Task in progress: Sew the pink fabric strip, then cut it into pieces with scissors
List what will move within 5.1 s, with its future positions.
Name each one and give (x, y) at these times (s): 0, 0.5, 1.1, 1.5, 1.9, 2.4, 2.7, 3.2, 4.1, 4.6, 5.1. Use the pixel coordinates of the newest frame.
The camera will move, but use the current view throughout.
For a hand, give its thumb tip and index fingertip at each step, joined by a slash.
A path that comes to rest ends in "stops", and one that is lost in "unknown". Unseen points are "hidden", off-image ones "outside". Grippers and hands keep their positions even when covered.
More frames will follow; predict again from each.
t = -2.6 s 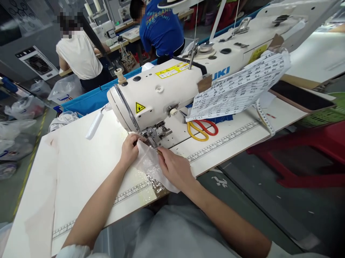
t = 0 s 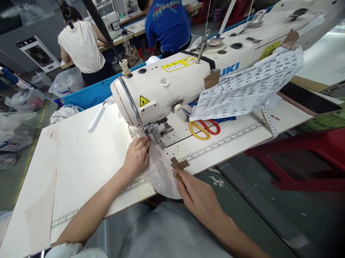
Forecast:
wooden-handled awl: (175, 173) (173, 169) (167, 164) (163, 162) (158, 158) (160, 162) (164, 165) (181, 166) (181, 166) (176, 170) (153, 156)
pale pink fabric piece: (162, 174) (162, 171) (161, 171) (160, 171) (156, 164) (152, 160) (151, 152) (135, 136) (134, 133) (130, 126) (128, 121)
left hand: (145, 150)/(153, 140) (148, 150)/(153, 138) (152, 154)/(155, 141) (153, 156)/(155, 142) (150, 151)/(151, 138) (147, 150)/(151, 140) (152, 153)/(153, 141) (153, 155)/(154, 144) (154, 156)/(155, 145) (151, 151)/(152, 140) (146, 149)/(149, 139)
right hand: (181, 179)/(173, 173) (180, 172)/(172, 167) (175, 169)/(169, 163) (172, 167)/(165, 163) (165, 162)/(161, 159) (166, 166)/(161, 161) (170, 170)/(164, 165) (183, 168)/(177, 164) (181, 167)/(176, 160) (171, 167)/(165, 161) (154, 158)/(150, 152)

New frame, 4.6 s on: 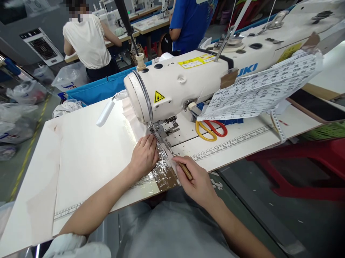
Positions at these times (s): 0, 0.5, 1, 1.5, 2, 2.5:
wooden-handled awl: (184, 169) (159, 154) (157, 149) (201, 200) (178, 204) (150, 208)
pale pink fabric piece: (136, 123) (134, 119) (133, 118) (132, 119) (130, 116) (130, 116)
left hand: (157, 149)/(159, 138) (152, 147)/(155, 138) (151, 144)/(154, 135) (149, 144)/(152, 137) (103, 209)/(113, 199) (59, 205)/(65, 204)
right hand: (179, 166)/(172, 160) (160, 156)/(156, 151) (160, 156)/(155, 146) (199, 200)/(193, 199) (174, 202)/(168, 199) (140, 203)/(133, 199)

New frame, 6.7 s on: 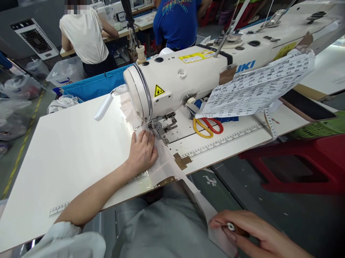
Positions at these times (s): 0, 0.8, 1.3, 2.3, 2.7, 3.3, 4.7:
wooden-handled awl: (235, 229) (203, 195) (190, 183) (182, 177) (189, 184) (195, 184) (162, 143)
pale pink fabric piece: (168, 169) (171, 163) (168, 159) (166, 163) (167, 163) (168, 160) (158, 153)
left hand: (156, 146)/(155, 135) (158, 148)/(157, 138) (156, 146)/(156, 136) (151, 140)/(151, 130) (154, 145)/(155, 134) (154, 147)/(156, 135) (150, 130)/(150, 132)
right hand: (226, 227)/(213, 221) (193, 196)/(184, 195) (182, 182)/(173, 180) (174, 175)/(169, 175) (182, 182)/(176, 182) (188, 183)/(180, 178) (164, 145)/(160, 138)

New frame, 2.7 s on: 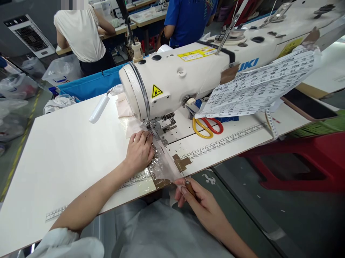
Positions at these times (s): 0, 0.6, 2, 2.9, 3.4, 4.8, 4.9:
wooden-handled awl: (189, 187) (194, 187) (160, 144) (159, 140) (195, 191) (189, 183) (187, 175)
pale pink fabric piece: (166, 165) (167, 162) (157, 154) (158, 157) (173, 167) (175, 176) (175, 176)
left hand: (152, 146)/(153, 135) (153, 148)/(154, 136) (148, 131)/(148, 132) (147, 131)/(148, 132) (148, 137)/(153, 137) (148, 143)/(153, 135) (148, 142)/(153, 134)
right hand: (181, 185)/(175, 184) (187, 185)/(179, 181) (163, 147)/(158, 139) (161, 145)/(157, 138) (194, 189)/(181, 180) (183, 181)/(176, 176) (184, 175)/(177, 171)

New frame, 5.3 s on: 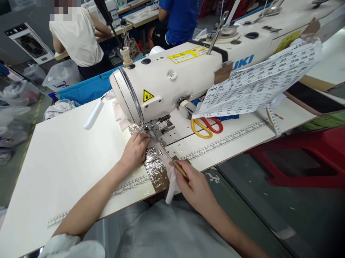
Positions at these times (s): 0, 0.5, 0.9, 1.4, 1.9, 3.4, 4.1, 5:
wooden-handled awl: (180, 169) (173, 162) (168, 155) (167, 153) (155, 164) (159, 146) stops
pale pink fabric piece: (170, 173) (167, 173) (165, 171) (163, 171) (154, 179) (153, 156) stops
left hand: (144, 143)/(153, 140) (144, 142)/(152, 139) (142, 143)/(151, 137) (144, 145)/(149, 136) (148, 139)/(148, 137) (145, 134)/(145, 136) stops
right hand: (178, 169)/(171, 166) (174, 164)/(167, 159) (170, 158)/(163, 154) (167, 155)/(162, 151) (154, 166)/(145, 159) (159, 148)/(157, 142) stops

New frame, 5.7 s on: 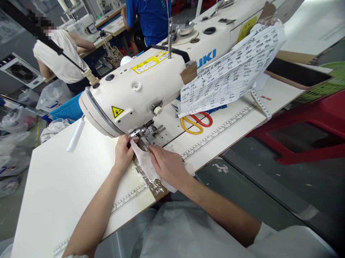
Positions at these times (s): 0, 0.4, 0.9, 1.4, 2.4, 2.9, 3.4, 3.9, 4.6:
wooden-handled awl: (149, 149) (149, 150) (179, 187) (174, 179) (162, 167) (156, 165) (151, 160) (157, 169) (178, 168)
pale pink fabric piece: (146, 161) (145, 162) (159, 175) (159, 176) (158, 176) (153, 173) (147, 165) (148, 159) (126, 144)
left hand: (136, 140)/(136, 142) (136, 141)/(137, 142) (136, 149)/(143, 146) (137, 155)/(144, 145) (146, 160)/(147, 147) (146, 160)/(146, 147) (140, 154)/(140, 142) (147, 160)/(145, 147) (147, 162)/(147, 149)
right hand: (151, 153)/(149, 148) (151, 151)/(150, 147) (179, 186)/(172, 182) (178, 180)/(169, 174) (169, 169)/(161, 163) (164, 168)/(156, 161) (157, 164)/(151, 159) (164, 172)/(157, 167) (180, 170)/(174, 164)

